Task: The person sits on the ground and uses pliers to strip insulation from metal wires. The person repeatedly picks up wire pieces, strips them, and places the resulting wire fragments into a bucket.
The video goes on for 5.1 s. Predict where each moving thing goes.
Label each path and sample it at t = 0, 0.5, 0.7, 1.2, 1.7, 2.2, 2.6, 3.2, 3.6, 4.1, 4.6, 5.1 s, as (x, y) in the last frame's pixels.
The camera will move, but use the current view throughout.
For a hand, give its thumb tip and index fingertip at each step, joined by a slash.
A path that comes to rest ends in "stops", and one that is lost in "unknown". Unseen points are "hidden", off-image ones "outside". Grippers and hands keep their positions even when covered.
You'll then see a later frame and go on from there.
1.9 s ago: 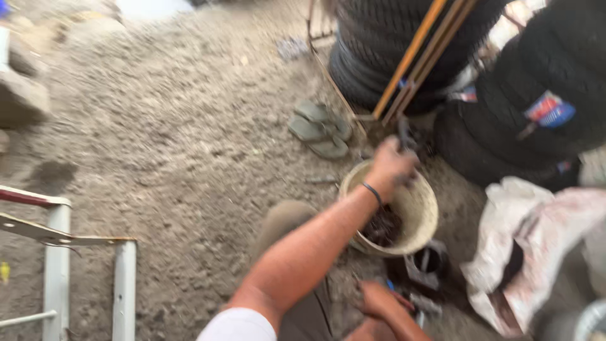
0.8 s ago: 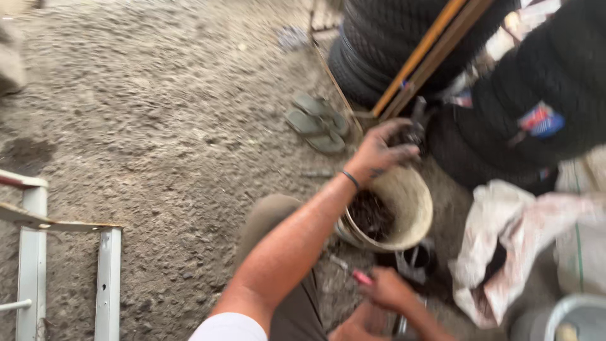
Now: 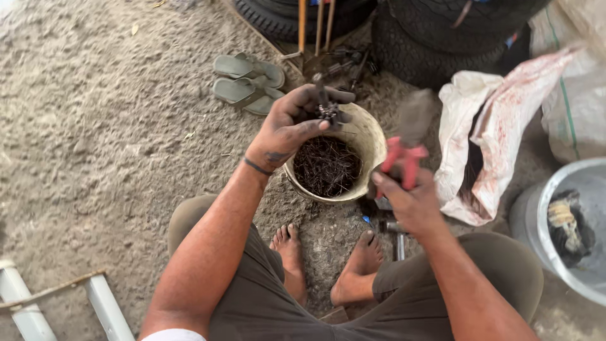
metal motor armature with shaft: (327, 112) (333, 115) (333, 118) (331, 115) (332, 119) (300, 91) (330, 126) (324, 113) (258, 89) (344, 127) (346, 136) (339, 125)
red-handled pliers: (405, 150) (378, 152) (381, 152) (375, 152) (375, 156) (372, 160) (423, 151) (428, 158) (353, 241) (342, 243) stops
left hand: (327, 121)/(334, 95) (339, 135)/(341, 103) (339, 136)/(341, 106) (339, 132)/(340, 103) (339, 137)/(343, 105) (289, 76)/(304, 76) (337, 136)/(336, 124) (330, 98)/(329, 106) (275, 82)/(267, 85) (358, 130)/(347, 126) (359, 133)/(348, 133) (337, 106)/(344, 115)
right hand: (386, 174)/(378, 167) (374, 177)/(383, 174) (380, 176)/(388, 169) (375, 177)/(383, 170) (376, 181)/(384, 181) (375, 182)/(383, 178) (411, 169)/(416, 173) (420, 175)/(420, 183) (377, 247)/(381, 238) (405, 155)/(400, 139) (354, 171)/(350, 161) (387, 161)/(385, 152)

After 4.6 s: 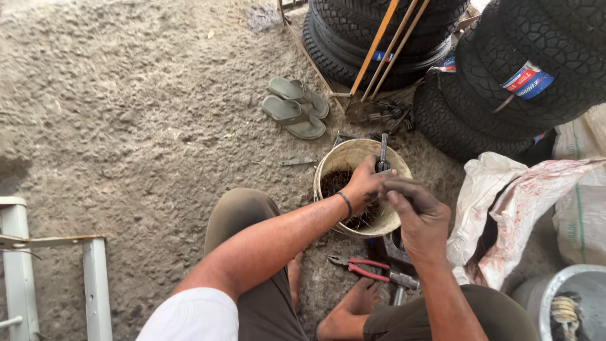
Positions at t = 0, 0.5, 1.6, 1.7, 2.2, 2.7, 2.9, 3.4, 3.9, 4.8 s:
metal motor armature with shaft: (382, 168) (382, 156) (387, 160) (389, 162) (405, 188) (409, 195) (378, 162) (402, 188) (374, 157) (384, 171)
left hand: (395, 168)/(384, 166) (386, 138)/(388, 148) (407, 170)/(398, 162) (406, 169)/(398, 163) (413, 183)/(422, 183) (429, 204)/(410, 200) (404, 166)/(393, 158) (410, 190)/(409, 185) (373, 151)/(380, 151) (403, 167)/(399, 152)
right hand: (393, 197)/(392, 187) (419, 198)/(418, 190) (407, 207)/(408, 197) (399, 209)/(401, 198) (447, 203)/(446, 199) (481, 194)/(469, 190) (422, 199)/(418, 199) (423, 203)/(433, 198) (400, 196)/(399, 195) (413, 197)/(418, 197)

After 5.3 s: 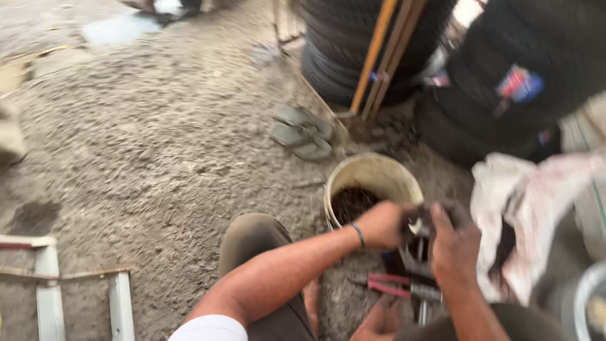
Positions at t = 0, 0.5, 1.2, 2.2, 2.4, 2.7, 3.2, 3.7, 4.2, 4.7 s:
metal motor armature with shaft: (415, 224) (416, 228) (375, 167) (409, 165) (424, 167) (420, 161) (415, 152) (410, 143) (376, 138) (402, 157)
red-handled pliers: (379, 282) (379, 282) (379, 282) (379, 282) (379, 282) (379, 282) (379, 282) (362, 280) (380, 284) (475, 220)
left hand: (412, 233)/(420, 214) (426, 226)/(426, 224) (391, 164)/(386, 160) (408, 180)/(419, 146) (417, 177)/(433, 144) (407, 184)/(408, 165) (401, 174)/(399, 169) (414, 158)/(416, 132) (383, 154)/(379, 128) (404, 173)/(402, 150)
right hand: (443, 208)/(438, 207) (466, 210)/(461, 213) (413, 219)/(417, 216) (391, 224)/(386, 218) (390, 223)/(387, 217) (389, 226)/(388, 217) (355, 281)/(354, 271) (359, 281)/(367, 284) (389, 292)/(399, 295) (470, 239)/(461, 232)

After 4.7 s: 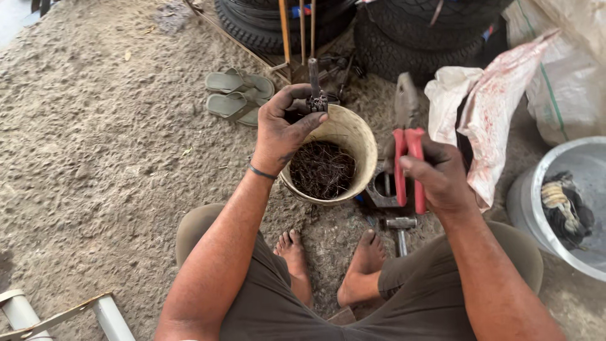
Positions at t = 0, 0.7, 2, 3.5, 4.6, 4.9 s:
metal motor armature with shaft: (316, 99) (326, 118) (289, 101) (345, 137) (349, 144) (340, 145)
red-handled pliers: (408, 142) (372, 145) (377, 154) (339, 256) stops
left hand: (324, 117)/(313, 91) (340, 131)/(327, 107) (289, 90)/(293, 88) (350, 140)/(355, 135) (358, 157)/(357, 142) (347, 160)/(347, 145)
right hand: (409, 162)/(401, 157) (366, 163)/(377, 157) (380, 164)/(384, 158) (382, 155)/(382, 140) (372, 151)/(370, 147) (372, 152)/(372, 142)

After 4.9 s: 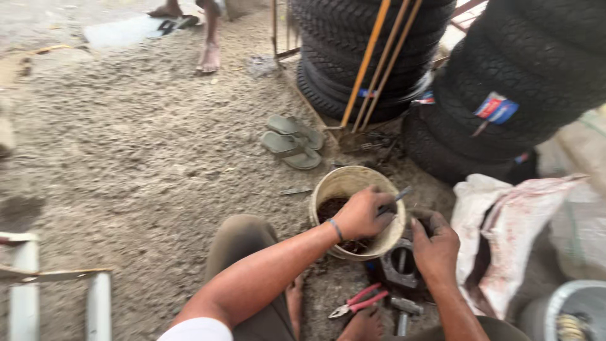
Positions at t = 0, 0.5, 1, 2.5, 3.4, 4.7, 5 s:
metal motor armature with shaft: (387, 206) (391, 210) (378, 185) (378, 190) (396, 232) (400, 208) (390, 212)
left hand: (390, 220)/(393, 208) (397, 223)/(401, 199) (373, 176)/(380, 171) (379, 184)/(382, 180) (399, 244)/(398, 234) (404, 217)/(401, 202) (393, 210)/(399, 199)
right hand: (413, 221)/(415, 213) (406, 226)/(405, 221) (404, 231)/(400, 230) (415, 228)/(416, 223) (447, 223)/(439, 220) (440, 219)/(435, 221) (407, 236)/(413, 228)

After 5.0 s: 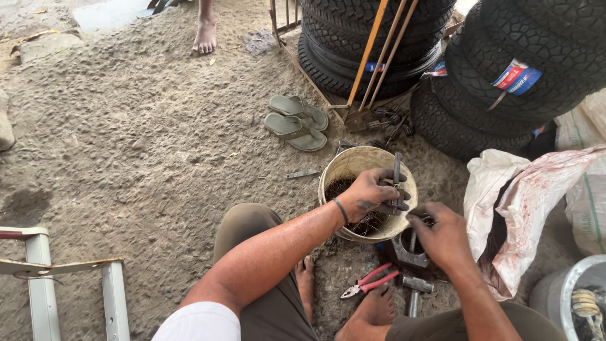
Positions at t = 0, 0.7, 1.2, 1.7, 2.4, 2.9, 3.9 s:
metal motor armature with shaft: (396, 192) (399, 173) (404, 165) (399, 158) (379, 134) (378, 146) (390, 159)
red-handled pliers: (367, 283) (367, 283) (367, 283) (361, 289) (364, 277) (419, 203) (417, 197)
left hand: (399, 190)/(405, 179) (392, 180)/(411, 155) (403, 177)/(413, 151) (404, 178)/(407, 147) (385, 152)/(388, 128) (384, 159)/(391, 135) (389, 174)/(395, 146)
right hand: (413, 216)/(420, 208) (409, 203)/(436, 180) (352, 291)/(351, 278) (354, 283)/(355, 272) (368, 287)/(366, 281) (411, 216)/(407, 219) (412, 214)/(421, 207)

